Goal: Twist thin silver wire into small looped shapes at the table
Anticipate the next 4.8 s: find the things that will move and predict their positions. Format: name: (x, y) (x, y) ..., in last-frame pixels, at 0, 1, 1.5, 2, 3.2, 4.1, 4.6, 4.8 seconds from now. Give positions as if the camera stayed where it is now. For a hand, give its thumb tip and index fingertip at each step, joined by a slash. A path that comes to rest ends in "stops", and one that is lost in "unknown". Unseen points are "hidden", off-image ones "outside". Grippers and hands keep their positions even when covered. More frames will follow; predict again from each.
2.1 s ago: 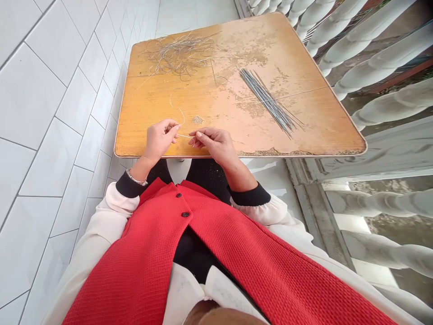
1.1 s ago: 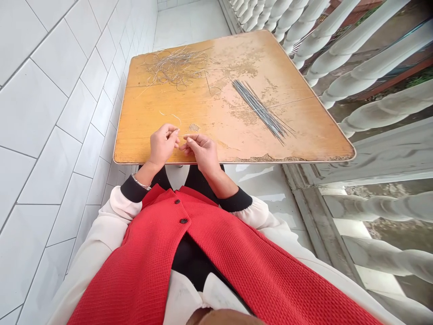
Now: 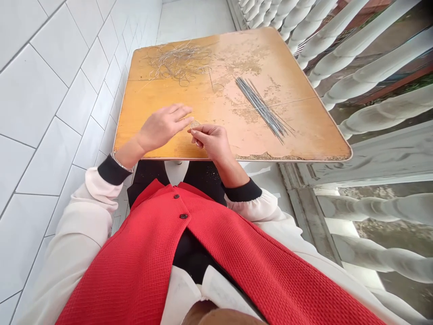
thin bent silver wire: (190, 132) (189, 121) (189, 123) (189, 122) (182, 125) (185, 121) (191, 132) (191, 135)
left hand: (183, 127)/(187, 128) (182, 118)/(180, 126) (187, 122)/(182, 129) (183, 124)/(186, 124) (176, 118)/(176, 121) (181, 122)/(181, 125) (192, 138)/(188, 142) (189, 141)/(190, 145)
right hand: (189, 132)/(187, 134) (186, 122)/(190, 130) (188, 124)/(186, 132) (190, 118)/(189, 124) (183, 123)/(181, 129) (189, 118)/(184, 126) (190, 119)/(188, 127) (191, 117)/(188, 124)

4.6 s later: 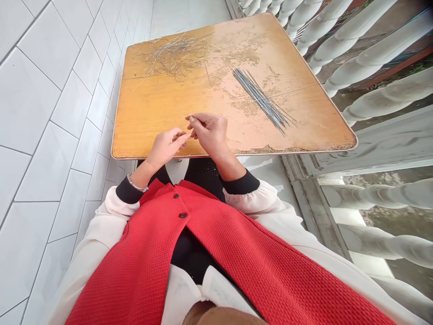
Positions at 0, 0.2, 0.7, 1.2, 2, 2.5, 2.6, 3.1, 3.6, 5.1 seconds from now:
thin bent silver wire: (189, 129) (189, 132) (184, 133) (185, 122) (184, 118) (184, 121) (185, 124) (185, 121) (185, 120) (187, 130)
left hand: (190, 135)/(186, 139) (187, 138)/(188, 142) (177, 133)/(178, 139) (178, 123)/(180, 128) (178, 120)/(178, 127) (180, 117)/(179, 126) (183, 121)/(181, 127) (182, 124)/(181, 127) (179, 124)/(183, 124) (183, 132)/(183, 135)
right hand: (187, 116)/(185, 124) (188, 114)/(185, 121) (188, 115)/(187, 121) (186, 119)/(186, 124) (190, 116)/(185, 121) (187, 125)/(185, 129) (187, 126)/(185, 132) (189, 120)/(184, 123) (188, 121)/(184, 123) (192, 113)/(188, 121)

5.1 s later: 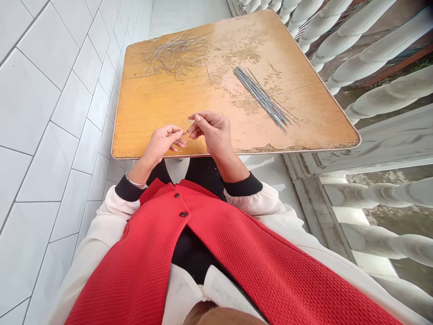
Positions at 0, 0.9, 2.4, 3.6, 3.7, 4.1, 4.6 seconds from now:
thin bent silver wire: (187, 129) (187, 125) (187, 121) (179, 132) (179, 132) (180, 130) (179, 128)
left hand: (183, 131)/(184, 135) (184, 126)/(184, 127) (183, 120)/(185, 122) (183, 121)/(180, 134) (185, 120)/(179, 135) (179, 120)/(180, 124) (178, 121)/(179, 124)
right hand: (193, 111)/(188, 120) (189, 116)/(186, 123) (183, 121)/(183, 132) (177, 137)/(174, 144) (179, 140)/(173, 145) (181, 139)/(174, 144) (178, 135)/(175, 137)

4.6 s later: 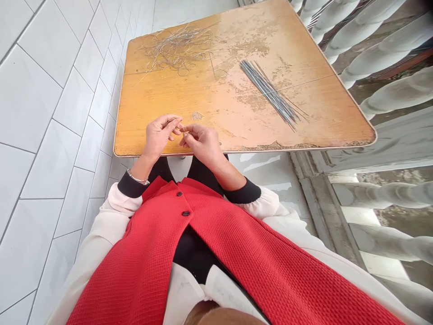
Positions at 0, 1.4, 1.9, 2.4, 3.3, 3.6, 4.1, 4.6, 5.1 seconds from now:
thin bent silver wire: (182, 125) (184, 111) (183, 113) (186, 116) (173, 145) (173, 144) (183, 126) (184, 138) (185, 125)
left hand: (181, 118)/(182, 121) (179, 116)/(184, 116) (173, 112)/(177, 111) (179, 116)/(181, 116) (185, 126)/(182, 134) (178, 132)/(177, 137) (176, 129)/(178, 133) (178, 126)/(179, 131) (182, 126)/(182, 127)
right hand: (181, 132)/(178, 135) (184, 113)/(180, 112) (179, 136)/(178, 139) (180, 132)/(182, 142) (184, 121)/(179, 126) (188, 124)/(179, 127) (190, 124)/(181, 127) stops

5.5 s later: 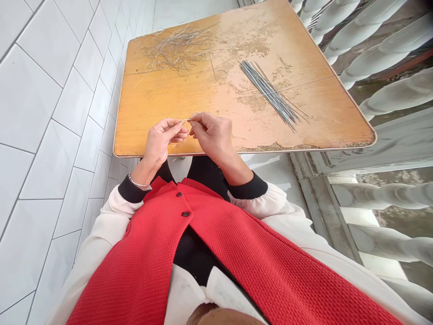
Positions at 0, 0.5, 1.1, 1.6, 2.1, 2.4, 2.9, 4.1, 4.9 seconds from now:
thin bent silver wire: (188, 125) (184, 128) (185, 131) (185, 133) (183, 126) (180, 128) (172, 132) (172, 128) (173, 125)
left hand: (182, 120)/(181, 124) (177, 121)/(177, 123) (180, 126)/(178, 128) (181, 125)/(180, 127) (171, 118)/(170, 121) (182, 125)/(182, 129) (177, 126)/(177, 128) (176, 119)/(176, 126) (182, 134)/(180, 138)
right hand: (188, 121)/(185, 124) (185, 121)/(184, 126) (188, 120)/(189, 127) (187, 117)/(187, 123) (178, 143)/(176, 142) (178, 145)/(177, 149) (177, 147)/(174, 151) (181, 143)/(177, 148) (188, 112)/(189, 119)

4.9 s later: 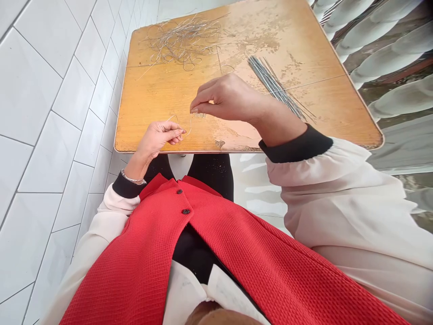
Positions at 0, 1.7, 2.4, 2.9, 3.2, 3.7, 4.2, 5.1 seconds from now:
thin bent silver wire: (176, 121) (184, 126) (183, 117) (181, 116) (174, 117) (172, 114) (174, 114) (182, 111)
left hand: (186, 131)/(183, 135) (183, 137)/(184, 140) (184, 132)/(182, 138) (182, 129)/(180, 137) (181, 127)/(180, 135) (180, 124)/(180, 133) (182, 122)/(183, 130) (184, 121)/(181, 127)
right hand: (193, 107)/(193, 115) (180, 122)/(186, 129) (186, 122)/(189, 129) (192, 128)/(200, 137) (193, 122)/(193, 130) (193, 121)/(190, 128) (195, 117)/(190, 123) (179, 111)/(183, 117)

